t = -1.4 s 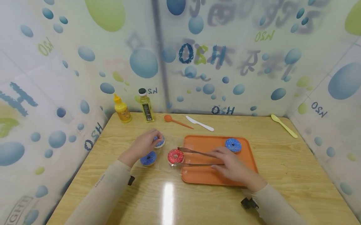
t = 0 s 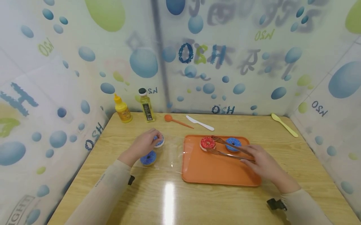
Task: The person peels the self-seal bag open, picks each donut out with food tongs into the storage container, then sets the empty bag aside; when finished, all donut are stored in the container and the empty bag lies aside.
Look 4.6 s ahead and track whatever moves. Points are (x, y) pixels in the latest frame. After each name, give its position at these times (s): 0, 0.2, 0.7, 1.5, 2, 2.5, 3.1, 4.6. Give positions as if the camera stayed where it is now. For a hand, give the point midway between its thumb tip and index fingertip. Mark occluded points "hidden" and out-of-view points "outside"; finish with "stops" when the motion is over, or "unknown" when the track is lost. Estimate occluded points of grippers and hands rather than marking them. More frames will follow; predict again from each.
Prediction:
brown food tongs: (232, 151) (232, 150) (232, 149) (207, 155) (194, 156) (183, 157) (174, 155) (200, 157)
blue sprinkled donut: (148, 158) (148, 158) (148, 158) (148, 158) (148, 158) (148, 158) (148, 158) (173, 153)
right hand: (236, 155) (236, 156) (235, 155) (212, 158) (199, 158) (184, 158) (179, 156) (203, 158)

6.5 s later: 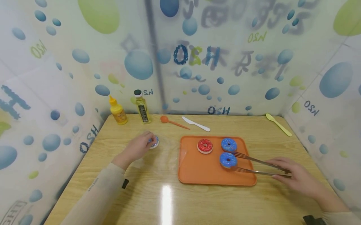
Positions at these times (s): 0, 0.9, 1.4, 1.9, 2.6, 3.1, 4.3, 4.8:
brown food tongs: (258, 166) (262, 166) (231, 159) (207, 161) (185, 159) (176, 152) (168, 148) (177, 154)
right hand: (265, 170) (266, 169) (237, 163) (214, 164) (190, 161) (181, 156) (173, 151) (182, 157)

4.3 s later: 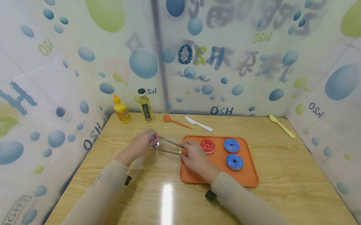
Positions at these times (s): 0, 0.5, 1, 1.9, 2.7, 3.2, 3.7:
brown food tongs: (171, 148) (179, 153) (198, 159) (225, 168) (234, 174) (245, 158) (274, 148)
blue sprinkled donut with white base: (155, 143) (158, 148) (170, 153) (196, 159) (202, 165) stops
left hand: (155, 141) (154, 141) (152, 142) (150, 142) (148, 143) (147, 145) (147, 148)
right hand: (176, 151) (185, 156) (200, 163) (230, 173) (238, 178) (251, 165) (277, 158)

